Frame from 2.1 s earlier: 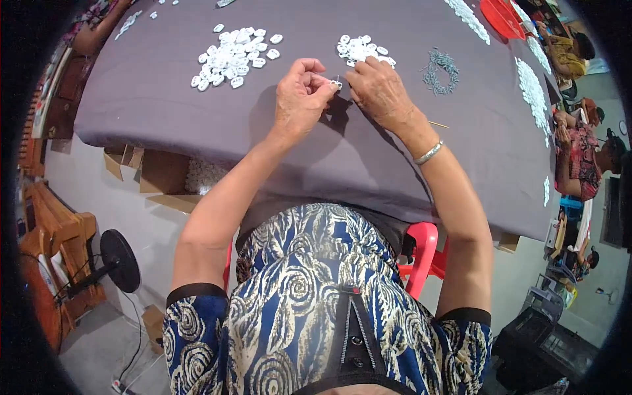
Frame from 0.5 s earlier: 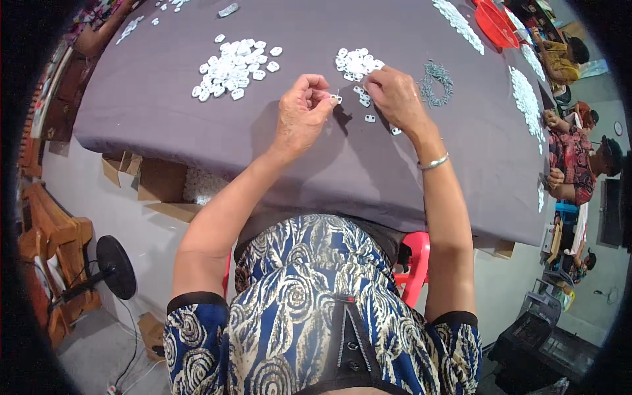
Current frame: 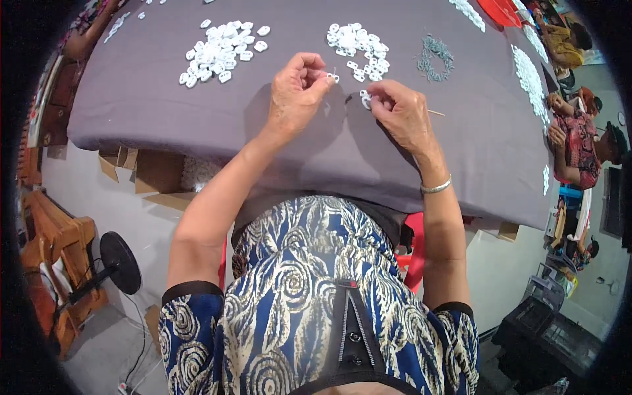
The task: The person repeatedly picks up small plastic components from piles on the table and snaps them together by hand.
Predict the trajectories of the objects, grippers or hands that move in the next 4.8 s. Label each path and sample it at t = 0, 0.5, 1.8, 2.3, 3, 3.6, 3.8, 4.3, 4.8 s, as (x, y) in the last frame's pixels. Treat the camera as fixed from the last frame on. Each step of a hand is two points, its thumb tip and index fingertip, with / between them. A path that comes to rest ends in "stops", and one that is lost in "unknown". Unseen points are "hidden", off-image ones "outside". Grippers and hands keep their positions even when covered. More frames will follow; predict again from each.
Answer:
white two-hole plastic plate: (333, 78) (332, 79) (333, 80) (332, 79) (348, 91) (355, 104) stops
white oval plastic housing: (365, 97) (362, 101) (348, 110) (352, 109) (365, 105) (361, 88) stops
left hand: (331, 79)/(323, 68) (330, 80)/(323, 69) (333, 80)/(326, 71) (332, 79)/(325, 69) (346, 91)/(340, 80) (352, 103)/(350, 84) stops
right hand: (378, 101)/(374, 92) (377, 109)/(376, 100) (374, 104)/(370, 94) (361, 114)/(349, 100) (376, 102)/(376, 99) (365, 88)/(364, 88) stops

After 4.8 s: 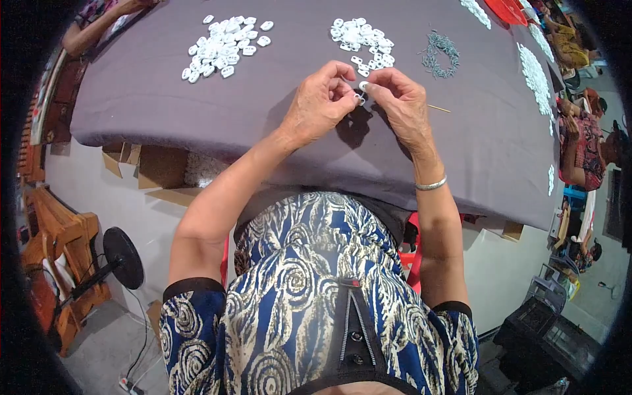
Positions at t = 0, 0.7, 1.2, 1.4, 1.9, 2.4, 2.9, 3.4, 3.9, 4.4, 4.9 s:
white oval plastic housing: (364, 86) (359, 90) (363, 94) (363, 96) (362, 100) (363, 105) (343, 103) (341, 99) (310, 79) (279, 62) (248, 47)
left hand: (356, 99)/(354, 82) (352, 94)/(350, 80) (355, 94)/(357, 82) (355, 92)/(360, 83) (359, 98)/(364, 86) (360, 97)/(370, 88) (337, 75)/(373, 89) (326, 69)/(362, 86) (321, 61)/(354, 78) (329, 70)/(354, 73) (229, 26)/(247, 19)
right hand: (367, 86)/(368, 85) (362, 95)/(366, 91) (364, 105)/(369, 92) (365, 105)/(369, 92) (358, 111)/(361, 92) (353, 111)/(367, 103) (334, 112)/(344, 102) (335, 110)/(346, 104) (333, 102)/(339, 92) (339, 91)/(349, 87) (421, 69)/(417, 76)

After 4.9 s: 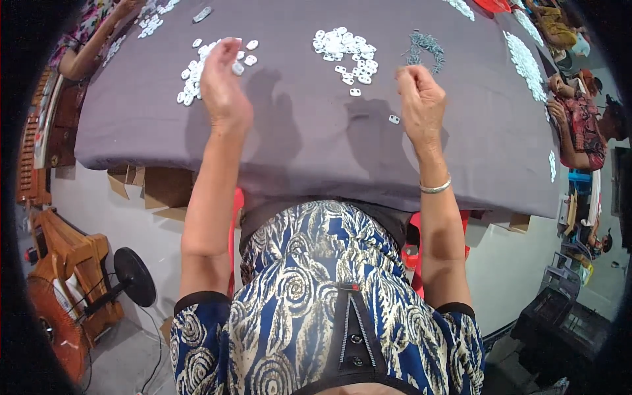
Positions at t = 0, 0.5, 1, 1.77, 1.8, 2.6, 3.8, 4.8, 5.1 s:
white two-hole plastic plate: (354, 92) (354, 92) (354, 92) (346, 99) (346, 99) (343, 95) (341, 94) (332, 91) (340, 98)
left hand: (217, 50)/(233, 41) (308, 73)/(309, 66) (332, 95)/(333, 85) (339, 98)/(339, 81) (340, 99)/(340, 80) (336, 92)/(336, 80) (336, 92)/(333, 75) (328, 89)/(323, 76) (337, 95)/(333, 81)
right hand: (404, 71)/(401, 78) (373, 80)/(374, 74) (370, 83)/(374, 78) (354, 95)/(358, 91) (352, 95)/(357, 91) (348, 90)/(341, 86) (350, 91)/(347, 95) (365, 75)/(368, 73) (361, 85)/(364, 80)

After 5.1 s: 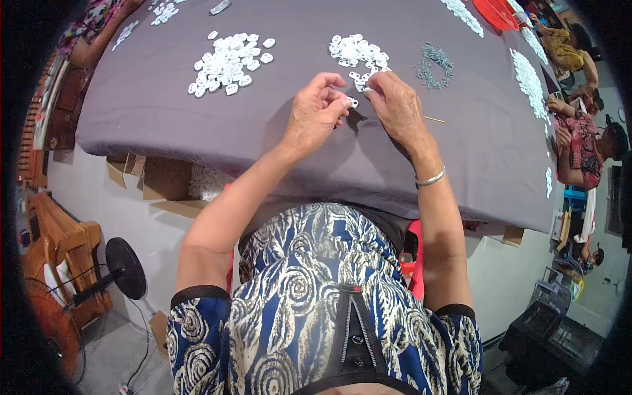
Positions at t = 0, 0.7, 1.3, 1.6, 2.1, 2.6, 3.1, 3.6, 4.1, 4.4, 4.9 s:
white oval plastic housing: (367, 90) (361, 98) (376, 109) stops
small metal pin: hidden hidden hidden hidden hidden (426, 89) (385, 88) (360, 98) (356, 101) hidden hidden
right hand: (371, 92)/(374, 88) (366, 95)/(363, 96) (389, 96)/(390, 94) (442, 87)/(441, 86) (438, 89)/(438, 86) (431, 87)/(434, 90) (391, 88)/(386, 87) (364, 94)/(362, 97) (361, 97)/(360, 100) (359, 100)/(362, 99) (397, 88)/(396, 87)

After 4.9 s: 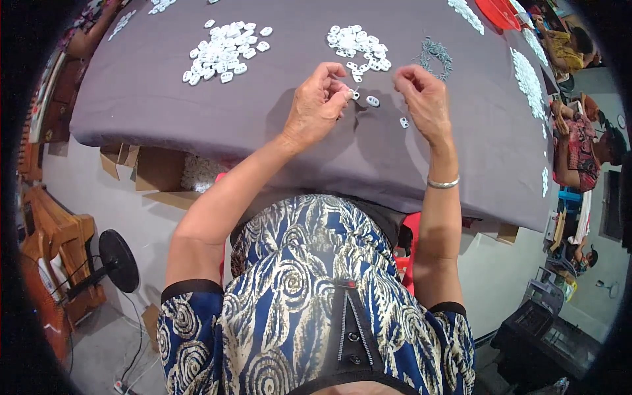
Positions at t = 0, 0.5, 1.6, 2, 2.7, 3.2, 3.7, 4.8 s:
white oval plastic housing: (372, 101) (370, 102) (362, 89) (356, 94) (358, 92) (356, 97) (355, 102) (339, 107)
left hand: (349, 93)/(345, 76) (350, 91)/(344, 74) (351, 98)/(349, 79) (350, 97)/(349, 78) (349, 92)/(352, 78) (352, 94)/(355, 82) (351, 98)/(358, 87) (344, 75)/(368, 80)
right hand: (396, 80)/(395, 79) (375, 104)/(380, 99) (368, 88)/(365, 87) (361, 92)/(360, 91) (356, 103)/(361, 89) (355, 104)/(358, 89) (349, 112)/(354, 98) (329, 113)/(340, 106)

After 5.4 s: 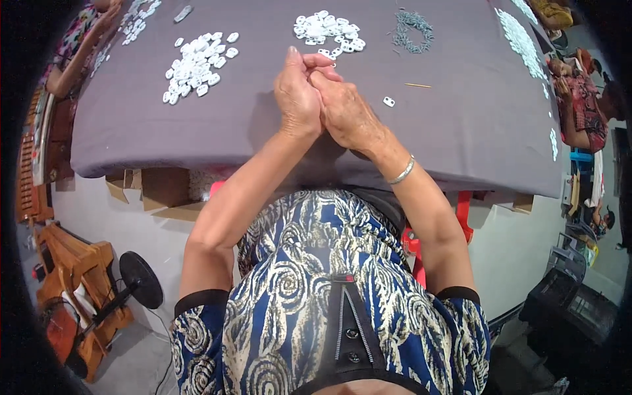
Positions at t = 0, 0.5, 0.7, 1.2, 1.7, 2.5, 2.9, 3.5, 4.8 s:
white oval plastic housing: (321, 89) (327, 82) (329, 83) (331, 89) (301, 78) hidden hidden hidden hidden
white two-hole plastic plate: (389, 102) (389, 102) (389, 102) (389, 102) (389, 102) (389, 102) (389, 102) (389, 102) (349, 98)
left hand: (287, 50)/(326, 62) (301, 64)/(320, 66) (315, 77)/(325, 78) (321, 84)/(325, 84) (291, 74)/(296, 68) (277, 67)/(277, 61) (299, 80)/(300, 75) (300, 80)/(300, 76) (337, 103)/(337, 84)
right hand: (315, 100)/(316, 90) (317, 92)/(333, 84) (322, 92)/(338, 86) (326, 95)/(339, 89) (339, 91)/(349, 88) (394, 50)/(396, 50) (384, 58)/(386, 58) (400, 85)/(402, 82) (357, 96)/(360, 93)

